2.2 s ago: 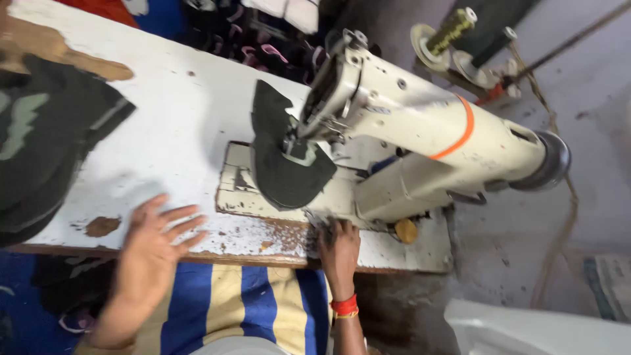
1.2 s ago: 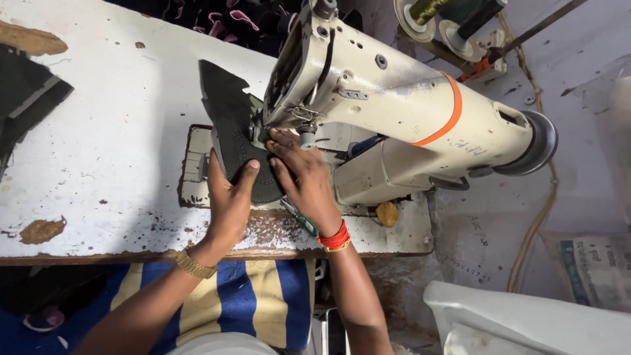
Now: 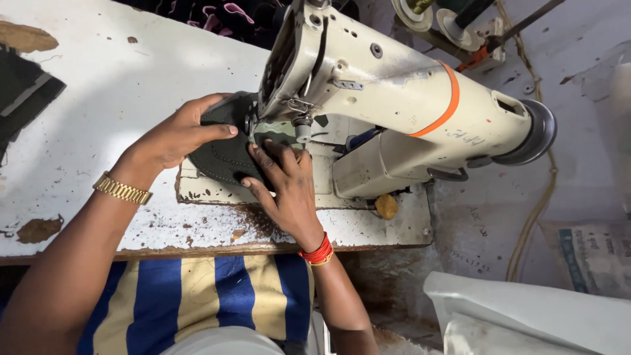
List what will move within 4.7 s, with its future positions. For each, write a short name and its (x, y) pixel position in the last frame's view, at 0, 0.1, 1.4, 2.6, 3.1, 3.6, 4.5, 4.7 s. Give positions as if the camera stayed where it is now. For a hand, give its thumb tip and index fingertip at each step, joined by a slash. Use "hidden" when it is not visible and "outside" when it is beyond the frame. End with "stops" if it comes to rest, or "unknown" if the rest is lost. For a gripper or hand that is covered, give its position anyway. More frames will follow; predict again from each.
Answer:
dark green shoe upper: (252, 141) (252, 140) (256, 148) (248, 144) (253, 149) (249, 151) stops
left hand: (236, 133)/(245, 102) (235, 131)/(246, 100) (251, 165)/(252, 166) (242, 148)/(238, 132) (239, 141)/(247, 134) (244, 131)/(252, 126) (243, 146)/(239, 104) (236, 143)/(237, 104)
right hand: (244, 181)/(252, 146) (243, 184)/(253, 148) (346, 195)/(346, 186) (263, 162)/(260, 140) (258, 169)/(258, 142) (264, 168)/(258, 145) (268, 171)/(264, 149) (259, 173)/(261, 147)

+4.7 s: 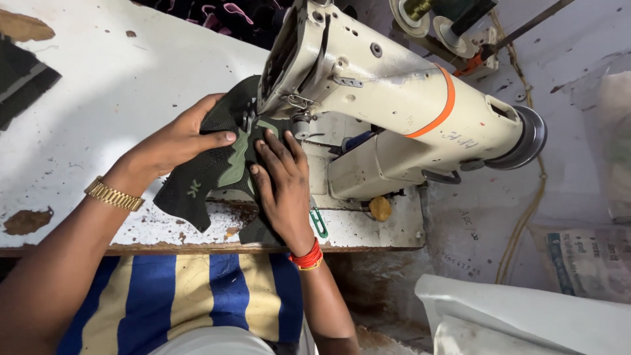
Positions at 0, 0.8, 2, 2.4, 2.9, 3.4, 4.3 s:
dark green shoe upper: (244, 148) (249, 141) (242, 126) (241, 126) (242, 120) (239, 111) (228, 107)
left hand: (235, 138)/(236, 99) (240, 135)/(228, 85) (238, 118)/(229, 75) (245, 113)/(254, 71) (239, 108)/(240, 69) (240, 96)/(236, 49) (227, 85)/(206, 40)
right hand: (257, 169)/(260, 143) (268, 156)/(264, 133) (270, 141)/(260, 119) (259, 148)/(263, 123) (272, 143)/(269, 119) (342, 177)/(353, 155) (411, 187)/(435, 168)

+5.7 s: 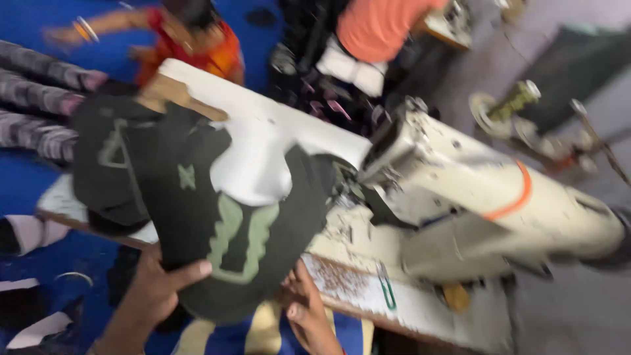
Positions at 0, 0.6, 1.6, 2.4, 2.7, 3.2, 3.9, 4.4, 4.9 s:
dark green shoe upper: (342, 183) (342, 183) (342, 183) (342, 183) hidden hidden hidden (354, 133) (346, 122)
dark green shoe upper: (232, 232) (350, 240) (335, 207) (338, 197) (338, 193) (337, 191) (337, 201) stops
green thread snips: (386, 288) (386, 288) (386, 288) (386, 288) (386, 288) (369, 251) (409, 259) hidden hidden
left hand: (204, 268)/(208, 242) (324, 233)/(325, 213) (320, 196)/(324, 185) (326, 183)/(325, 171) (323, 180)/(322, 170) (321, 177)/(321, 166) (299, 156)/(305, 164) (328, 131)/(341, 128) (323, 137)/(327, 128)
right hand: (283, 306)/(292, 256) (383, 260)/(389, 235) (361, 208)/(358, 204) (365, 193)/(366, 191) (383, 213)/(379, 204) (361, 262)/(372, 258) (390, 267)/(399, 258) (366, 195)/(366, 192) (353, 196)/(357, 194)

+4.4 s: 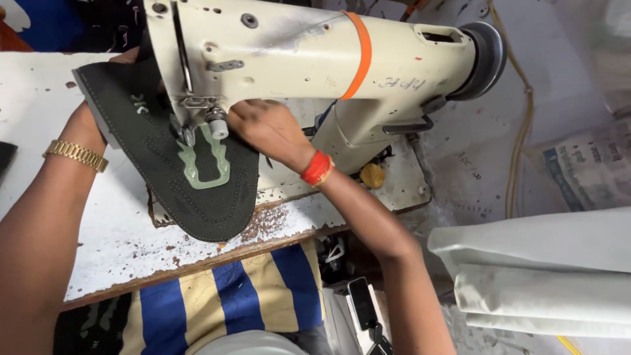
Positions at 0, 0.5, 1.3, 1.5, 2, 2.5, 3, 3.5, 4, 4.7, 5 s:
dark green shoe upper: (146, 54) (118, 45) outside stops
dark green shoe upper: (197, 153) (197, 153) (185, 146) (188, 142) (184, 141) (184, 138) (185, 131) (191, 129) (189, 120) (189, 121) (199, 132)
green thread snips: hidden hidden (251, 127) (250, 122) (251, 140) (245, 141) (248, 123) (252, 143) (251, 123) (246, 131) (245, 150)
left hand: (150, 62)/(166, 48) (148, 74)/(149, 58) (176, 164)/(152, 135) (181, 164)/(154, 136) (172, 151)/(151, 122) (172, 144)/(155, 113) (170, 140)/(142, 113) (174, 129)/(166, 97) (172, 126)/(157, 95) (169, 110)/(159, 75) (188, 104)/(197, 87)
right hand: (242, 122)/(240, 119) (234, 128)/(237, 124) (233, 134)/(228, 126) (231, 134)/(225, 126) (231, 145)/(229, 134) (229, 142)/(226, 130) (233, 127)/(225, 119) (235, 143)/(231, 133) (238, 128)/(231, 116) (232, 128)/(226, 117) (228, 148)/(225, 134)

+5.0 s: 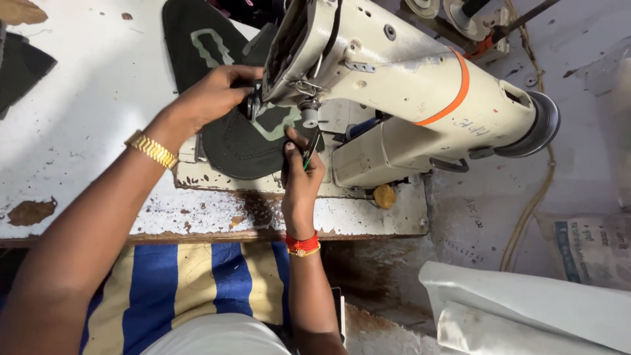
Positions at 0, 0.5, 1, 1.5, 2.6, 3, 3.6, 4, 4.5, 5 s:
dark green shoe upper: (264, 120) (265, 128) (259, 124) (251, 125) (253, 134) (246, 139) (248, 138) (249, 134) (244, 127) (242, 123)
green thread snips: (311, 150) (290, 172) (300, 150) (278, 154) (267, 155) (266, 159) (274, 160) (264, 164) (265, 147) (256, 153)
left hand: (256, 89)/(268, 76) (267, 86)/(262, 77) (238, 155)/(233, 144) (245, 134)/(242, 128) (241, 109)/(234, 112) (259, 105)/(263, 101) (234, 125)/(225, 85) (234, 124)/(228, 82) (232, 115)/(213, 71) (240, 103)/(238, 64)
right hand: (290, 143)/(288, 129) (271, 164)/(277, 142) (303, 150)/(294, 122) (280, 156)/(265, 124) (278, 164)/(259, 126) (279, 164)/(255, 127) (280, 169)/(261, 130) (275, 167)/(261, 130) (275, 155)/(257, 119) (265, 156)/(259, 119)

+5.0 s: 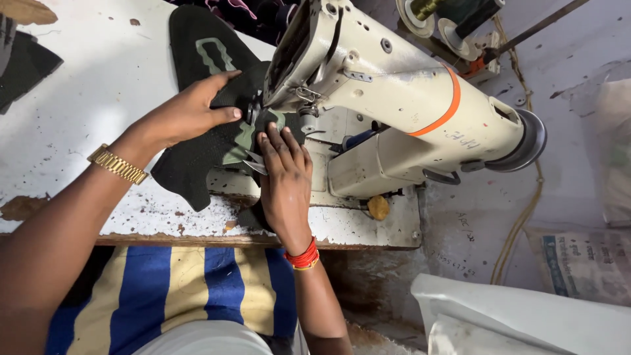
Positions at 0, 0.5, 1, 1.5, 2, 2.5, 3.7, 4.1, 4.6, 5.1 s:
dark green shoe upper: (244, 133) (244, 124) (245, 123) (247, 118) (247, 102) (245, 96) (248, 111) stops
dark green shoe upper: hidden hidden hidden hidden hidden outside outside outside (165, 265) (270, 180)
green thread snips: (256, 164) (263, 154) (264, 160) (263, 153) (264, 155) (273, 171) (268, 219) (244, 244) (257, 290) (328, 205)
left hand: (243, 114)/(242, 76) (237, 110)/(230, 68) (250, 103)/(246, 58) (250, 98)/(250, 59) (242, 86)/(235, 44) (238, 83)/(225, 25) outside outside (126, 311)/(134, 273) (251, 176)/(249, 155)
right hand: (265, 167)/(261, 131) (270, 159)/(263, 126) (272, 164)/(268, 126) (277, 159)/(268, 124) (278, 160)/(272, 124) (283, 172)/(276, 128) (274, 221)/(277, 205) (244, 247)/(232, 222) (235, 283)/(226, 265) (307, 195)/(303, 177)

